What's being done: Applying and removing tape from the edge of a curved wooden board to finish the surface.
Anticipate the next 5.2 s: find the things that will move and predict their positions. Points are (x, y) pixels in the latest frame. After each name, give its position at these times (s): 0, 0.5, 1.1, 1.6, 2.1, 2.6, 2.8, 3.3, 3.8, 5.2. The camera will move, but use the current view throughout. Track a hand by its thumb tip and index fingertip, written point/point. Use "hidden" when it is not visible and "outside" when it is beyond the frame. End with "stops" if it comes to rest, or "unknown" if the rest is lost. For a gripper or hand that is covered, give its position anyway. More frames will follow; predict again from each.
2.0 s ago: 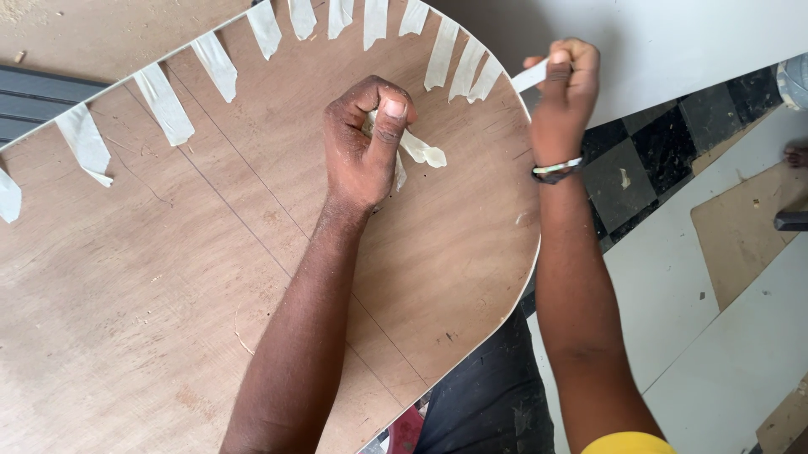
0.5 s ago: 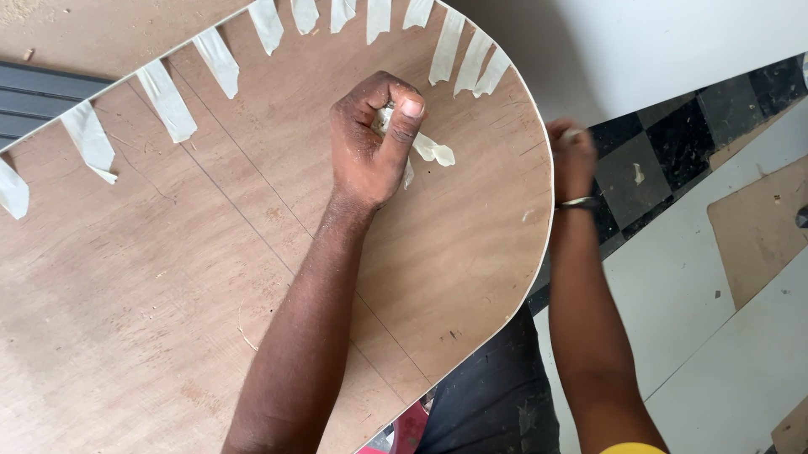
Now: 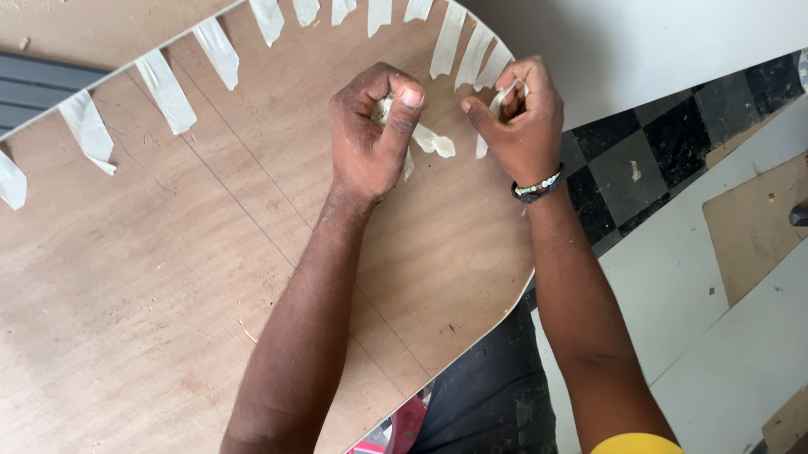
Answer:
crumpled wad of masking tape: (386, 113) (386, 114) (390, 117) (394, 122) (396, 123) (390, 114) (391, 115) (386, 119) (403, 122) (393, 113)
masking tape strip: (497, 106) (480, 134) (484, 121) hidden hidden hidden hidden hidden hidden hidden
masking tape strip: (494, 64) (491, 62) (497, 69) (528, 41) (525, 53) (522, 62) (552, 85) (430, 135) (436, 119) hidden
left hand: (419, 86)/(416, 108) (417, 91)/(416, 110) (421, 94)/(422, 113) (426, 98)/(424, 117) (427, 99)/(423, 117) (421, 91)/(419, 112) (426, 96)/(420, 112) (411, 100)/(418, 66) (453, 141)/(428, 69) (381, 69)/(397, 78)
right hand: (467, 97)/(501, 86) (483, 76)/(491, 81) (482, 83)/(493, 80) (576, 2)/(527, 21) (504, 33)/(495, 57) (531, 37)/(526, 58) (571, 62)/(563, 67) (412, 112)/(415, 96) (425, 133)/(442, 75) (450, 105)/(477, 77)

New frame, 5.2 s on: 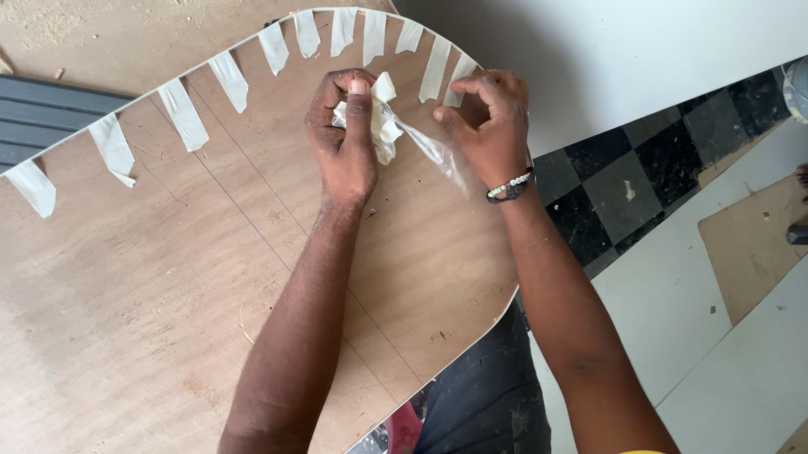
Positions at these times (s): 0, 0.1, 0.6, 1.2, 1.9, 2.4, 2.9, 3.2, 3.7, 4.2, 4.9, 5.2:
crumpled wad of masking tape: (374, 121) (376, 121) (382, 121) (383, 120) (380, 120) (367, 111) (340, 103) (375, 83) (363, 108) (351, 106) stops
masking tape strip: (461, 76) (461, 76) (458, 69) (494, 32) (470, 25) (451, 37) (351, 87) hidden hidden hidden hidden hidden
masking tape strip: (434, 69) (434, 69) (434, 69) (434, 69) (434, 69) (434, 69) (434, 69) (434, 69) (434, 69) (434, 69) (444, 47) (466, 13)
left hand: (359, 82)/(375, 90) (361, 84)/(376, 91) (375, 89)/(382, 94) (390, 92)/(392, 96) (389, 93)/(389, 96) (372, 84)/(370, 66) (309, 72)/(342, 66) (340, 93)/(342, 36) (344, 83)/(367, 73) (323, 65)/(348, 76) (336, 70)/(352, 77) (338, 71)/(356, 77)
right hand: (430, 114)/(453, 87) (437, 102)/(456, 88) (451, 97)/(457, 98) (483, 41)/(480, 46) (466, 31)/(469, 47) (431, 49)/(441, 39) (349, 157)/(354, 81) (401, 89)/(384, 69) (407, 97)/(376, 94) (413, 99)/(431, 74) (471, 21)/(473, 28) outside

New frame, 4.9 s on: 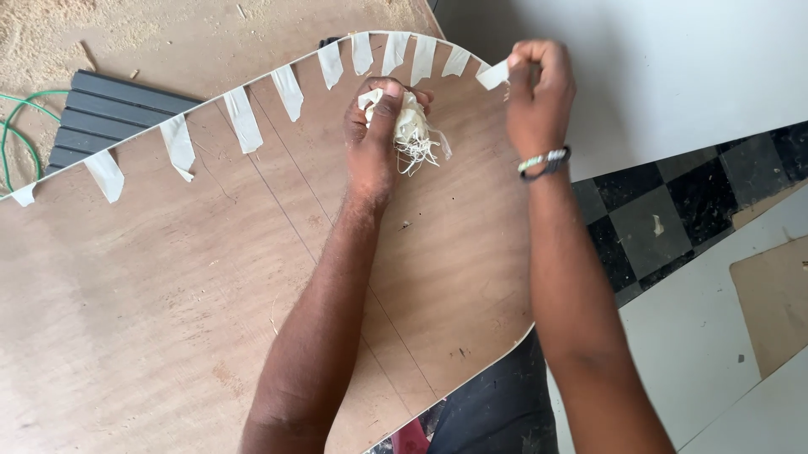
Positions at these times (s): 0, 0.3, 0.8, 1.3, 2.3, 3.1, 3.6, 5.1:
crumpled wad of masking tape: (404, 121) (406, 121) (404, 123) (400, 126) (411, 124) (413, 124) (417, 125) (334, 52)
masking tape strip: (494, 74) (516, 45) (473, 61) (419, 80) hidden hidden hidden hidden
left hand: (395, 88)/(408, 95) (397, 89)/(411, 95) (396, 92)/(405, 98) (393, 93)/(388, 55) (410, 95)/(423, 99) (414, 98)/(425, 98) (417, 97)/(430, 99) (332, 37)/(320, 7)
right hand: (519, 53)/(520, 60) (554, 30)/(530, 31) (493, 54)/(494, 54) (417, 79)/(444, 53) (440, 75)/(467, 51) (451, 70)/(468, 66) (477, 51)/(482, 58) unknown

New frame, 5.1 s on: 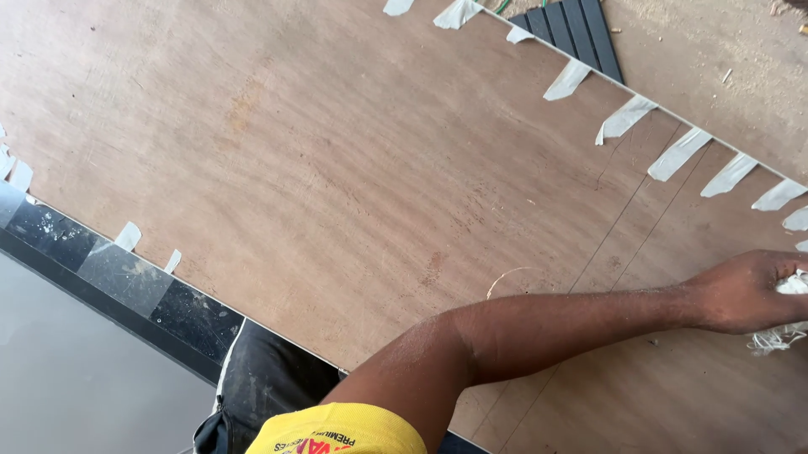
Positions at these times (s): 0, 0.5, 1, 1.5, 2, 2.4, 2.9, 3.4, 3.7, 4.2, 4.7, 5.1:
crumpled wad of masking tape: (792, 303) (795, 327) outside outside outside (803, 388) (800, 387) (798, 386) (801, 386) (797, 372) (778, 363) (781, 356)
left hand: outside outside outside outside outside outside outside outside outside outside (801, 351)/outside (795, 350)/outside

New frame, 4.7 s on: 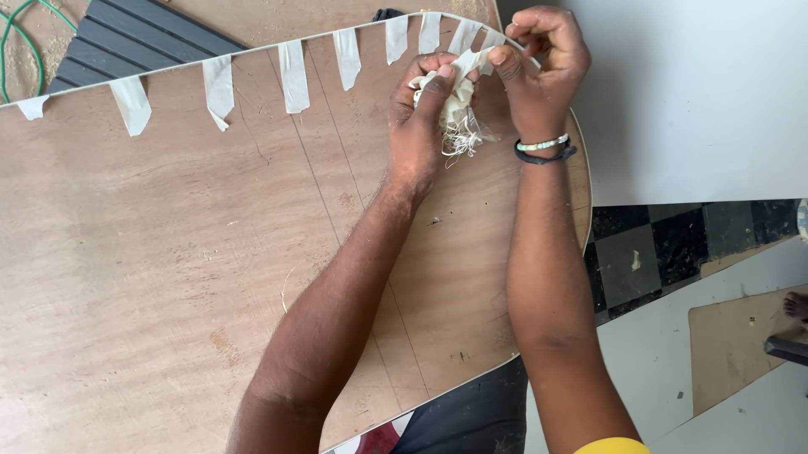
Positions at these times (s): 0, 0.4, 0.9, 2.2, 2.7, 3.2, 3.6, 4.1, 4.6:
masking tape strip: (492, 40) (492, 40) (494, 50) (516, 31) (517, 35) (524, 19) outside (501, 72) (491, 75)
left hand: (447, 69)/(460, 66) (440, 84)/(450, 58) (441, 81)/(451, 63) (450, 82)/(460, 69) (455, 82)/(464, 71) (460, 83)/(467, 74) (458, 86)/(463, 71) (457, 84)/(455, 69) (462, 89)/(466, 79)
right hand: (490, 54)/(515, 25) (469, 62)/(487, 28) (480, 52)/(483, 40) (543, 14)/(541, 17) (499, 26)/(499, 22) (506, 21)/(507, 29) outside (489, 69)/(476, 51) (477, 81)/(465, 30)

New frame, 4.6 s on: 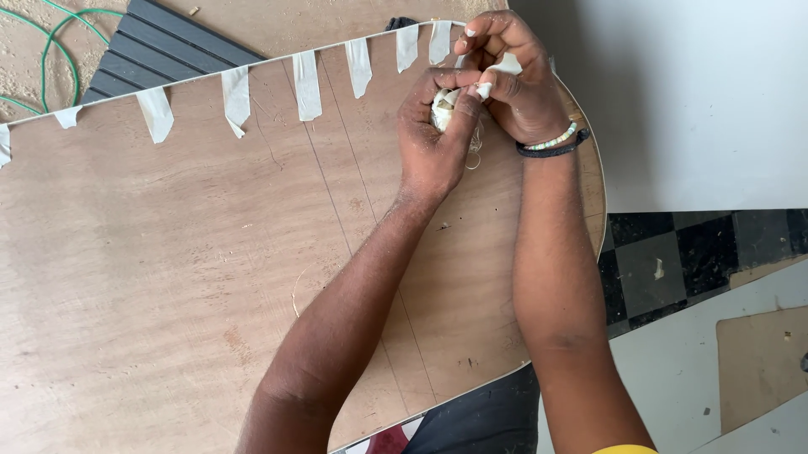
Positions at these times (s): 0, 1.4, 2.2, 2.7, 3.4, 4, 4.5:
crumpled wad of masking tape: (452, 110) (428, 95) (428, 97) (428, 97) (430, 105) (430, 106) (406, 101)
masking tape strip: (502, 68) (462, 49) (464, 51) (464, 53) (468, 59) hidden hidden
masking tape strip: hidden (475, 28) (476, 29) (488, 33) (516, 2) (479, 60) (428, 62)
left hand: (474, 91)/(478, 81) (433, 67)/(441, 65) (435, 69)/(440, 67) (438, 70)/(441, 66) (441, 76)/(443, 71) (445, 84)/(454, 65) (402, 74)/(414, 63)
right hand: (488, 82)/(475, 34) (470, 48)/(484, 45) (484, 44)/(476, 13) (479, 39)/(471, 19) outside (488, 66)/(472, 11) (424, 64)/(449, 5)

